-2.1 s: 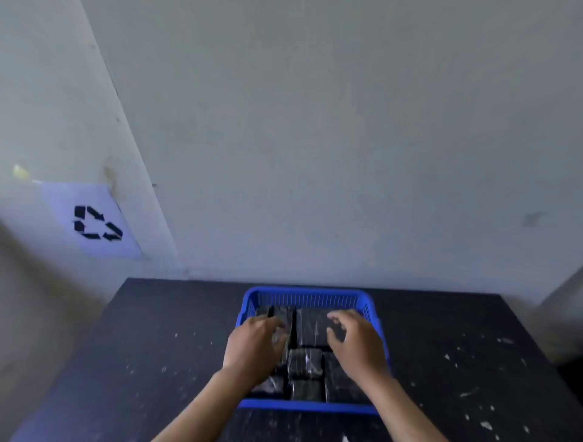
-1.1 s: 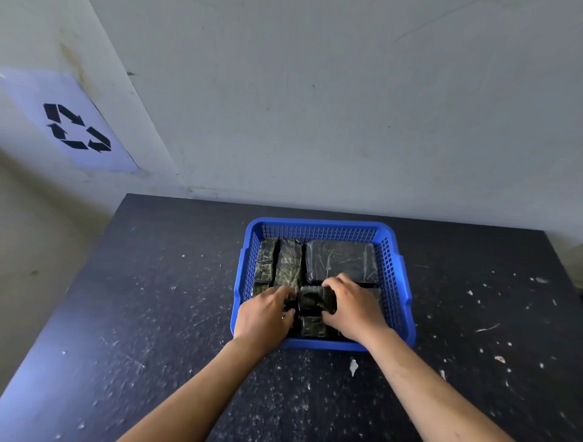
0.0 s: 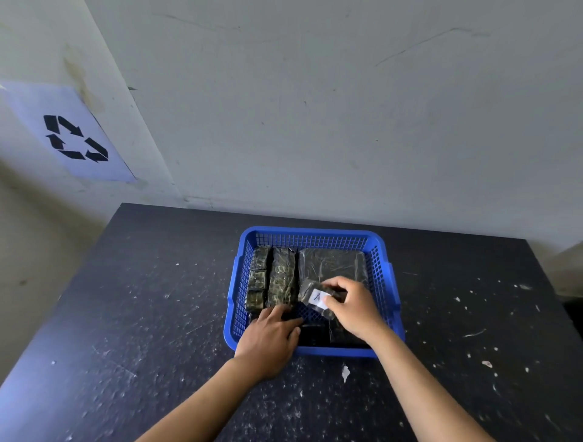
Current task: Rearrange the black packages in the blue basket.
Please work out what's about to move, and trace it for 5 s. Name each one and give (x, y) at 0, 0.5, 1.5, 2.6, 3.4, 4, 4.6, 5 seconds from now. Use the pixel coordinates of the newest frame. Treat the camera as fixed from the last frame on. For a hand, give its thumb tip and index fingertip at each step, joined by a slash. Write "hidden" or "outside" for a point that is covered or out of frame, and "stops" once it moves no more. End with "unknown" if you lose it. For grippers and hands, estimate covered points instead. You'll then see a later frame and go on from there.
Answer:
small black package with A label: (322, 298) (312, 306) (302, 304) (310, 307) stops
left hand: (299, 325)/(301, 314) (296, 325)/(299, 315) (299, 329)/(295, 316) (307, 343)/(306, 316) (302, 331)/(307, 320) (295, 324)/(296, 322) (285, 316)/(286, 283) (275, 310)/(288, 292)
right hand: (325, 297)/(320, 287) (324, 294)/(308, 285) (311, 302)/(303, 301) (310, 314)/(311, 314) (319, 325)/(315, 326) (311, 334)/(316, 329) (312, 327)/(304, 316) (310, 326)/(305, 316)

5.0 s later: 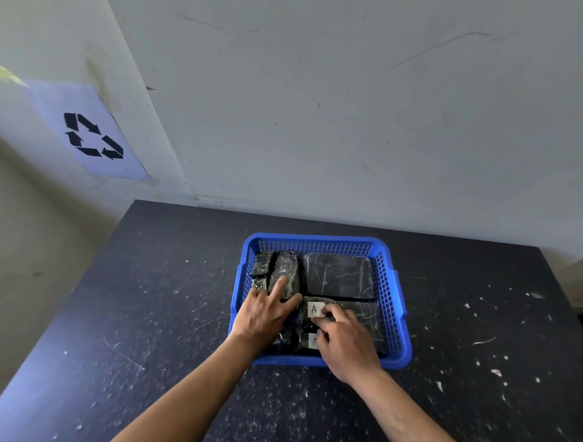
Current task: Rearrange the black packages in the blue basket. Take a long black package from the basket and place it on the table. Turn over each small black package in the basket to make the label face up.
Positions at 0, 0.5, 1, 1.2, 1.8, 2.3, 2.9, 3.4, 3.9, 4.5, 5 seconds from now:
long black package: (284, 279) (285, 272) (241, 262) (205, 274) (209, 300) (203, 297) stops
small oblong black package with wide label: (282, 337) (282, 337) (282, 337) (282, 337) (282, 337) (268, 337) (266, 320) (267, 306) (271, 310) (260, 333) (260, 333)
left hand: (282, 309)/(296, 292) (277, 282)/(284, 268) (218, 274)/(218, 272) (202, 290)/(194, 291) (198, 319)/(175, 319) (262, 311)/(260, 307) (254, 306)/(272, 288) (265, 300)/(266, 277) (244, 296)/(257, 289) (234, 322)/(241, 313) (235, 317)/(251, 307)
right hand: (317, 326)/(312, 316) (319, 326)/(313, 315) (320, 321)/(312, 311) (317, 332)/(314, 317) (317, 333)/(313, 317) (278, 345)/(280, 328) (275, 323)/(275, 309) (274, 291)/(274, 308) (276, 307)/(276, 305) (278, 315)/(278, 322) (266, 306)/(256, 302)

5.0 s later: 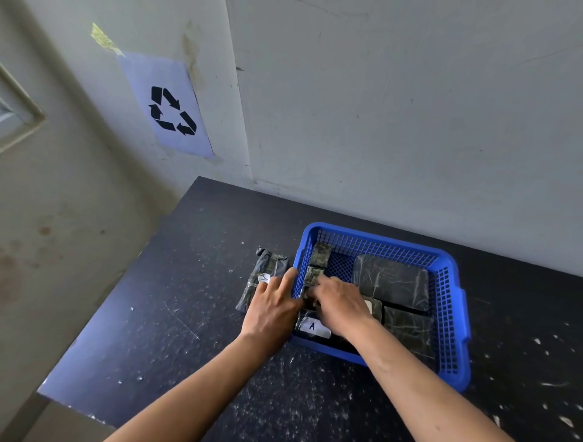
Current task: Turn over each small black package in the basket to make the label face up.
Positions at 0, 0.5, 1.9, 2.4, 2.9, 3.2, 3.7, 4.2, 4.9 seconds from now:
tiny black cube package: (309, 299) (311, 295) (310, 295) (318, 289) (326, 293) (324, 298) (312, 294) (309, 299) (306, 299)
left hand: (292, 306)/(307, 299) (293, 303)/(296, 300) (289, 302)/(298, 298) (287, 306)/(297, 301) (309, 306)/(311, 275) (298, 312)/(296, 314) (298, 315)/(297, 314) (303, 324)/(300, 321) (314, 334)/(311, 327)
right hand: (321, 300)/(310, 294) (314, 299)/(311, 286) (307, 305)/(310, 287) (321, 283)/(317, 262) (323, 286)/(336, 279) (323, 295)/(334, 303) (314, 298)/(322, 295) (323, 301)/(325, 290) (317, 336)/(320, 316)

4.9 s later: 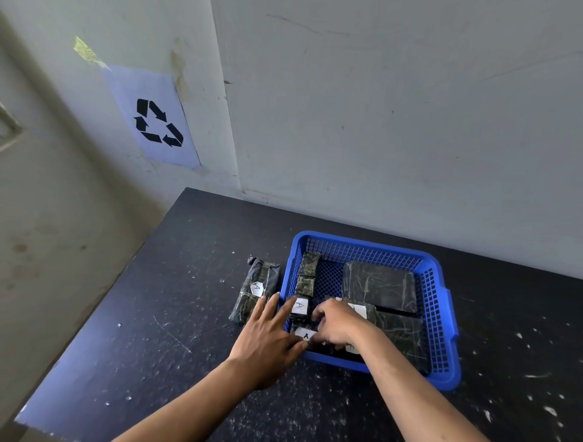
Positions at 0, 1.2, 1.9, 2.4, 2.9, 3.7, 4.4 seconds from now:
tiny black cube package: (305, 286) (304, 283) (312, 284) (329, 270) (321, 283) (302, 285) (304, 285)
left hand: (310, 339)/(306, 333) (302, 330)/(296, 310) (306, 330)/(303, 307) (307, 331)/(303, 308) (306, 331)/(301, 309) (305, 331)/(301, 310) (307, 311)/(303, 285)
right hand: (312, 343)/(314, 323) (301, 276)/(315, 277) (309, 287)/(328, 270) (340, 270)/(321, 265) (323, 285)/(326, 273) (309, 287)/(314, 292) (300, 259)/(316, 254)

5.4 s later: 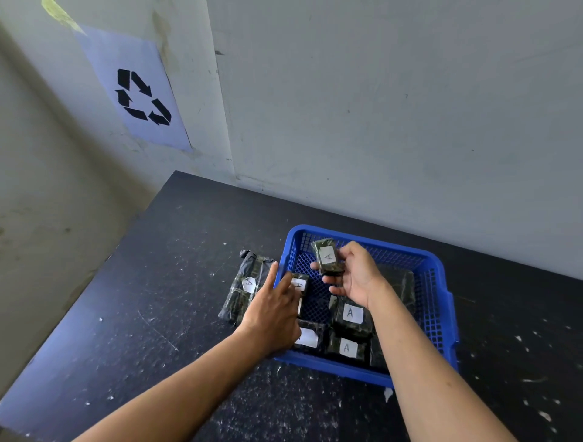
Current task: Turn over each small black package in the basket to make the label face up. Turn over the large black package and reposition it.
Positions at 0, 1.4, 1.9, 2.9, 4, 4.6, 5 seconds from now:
tiny black cube package: (327, 256) (313, 259) (302, 260) stops
left hand: (299, 315)/(292, 283) (298, 315)/(292, 285) (299, 316)/(293, 288) (299, 316)/(293, 287) (347, 336)/(349, 309) (341, 340)/(345, 306) (342, 346)/(348, 310)
right hand: (336, 252)/(316, 257) (318, 250)/(321, 250) (312, 247)/(306, 251) (305, 253)/(304, 245) (367, 322)/(371, 303) (340, 276)/(368, 264) (361, 273)/(373, 259)

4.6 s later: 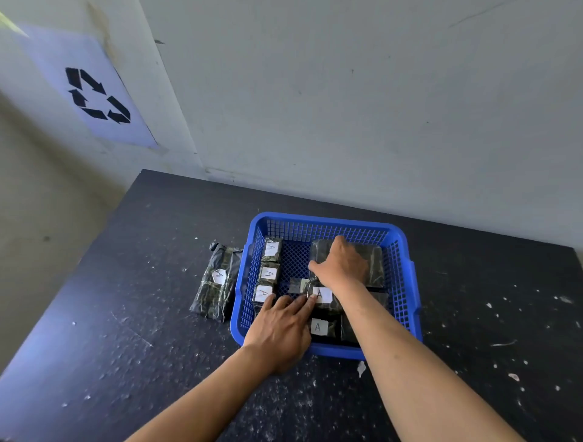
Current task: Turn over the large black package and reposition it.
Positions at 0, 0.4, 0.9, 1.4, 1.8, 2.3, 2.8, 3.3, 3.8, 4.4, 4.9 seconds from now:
large rectangular black package: (347, 263) (358, 256) (394, 246) (371, 245) (373, 251) (358, 261) (356, 268) stops
square flat black package: (365, 316) (365, 316) (365, 316) (365, 316) (365, 316) (365, 316) (365, 316) (371, 322) (380, 315) (401, 320) (372, 324)
left hand: (307, 322)/(312, 288) (309, 327)/(315, 292) (323, 322)/(327, 295) (350, 240)/(345, 244) (333, 280)/(333, 261) (345, 334)/(337, 303) (344, 334)/(336, 303) (338, 332)/(343, 301) stops
right hand: (309, 260)/(337, 246) (326, 255)/(337, 240) (443, 253)/(454, 233) (418, 233)/(428, 223) (383, 245)/(375, 218) (370, 245)/(356, 235) (375, 249)/(362, 236) (336, 328)/(355, 327) (368, 322)/(371, 300) (423, 331)/(427, 312) (397, 329)/(404, 311)

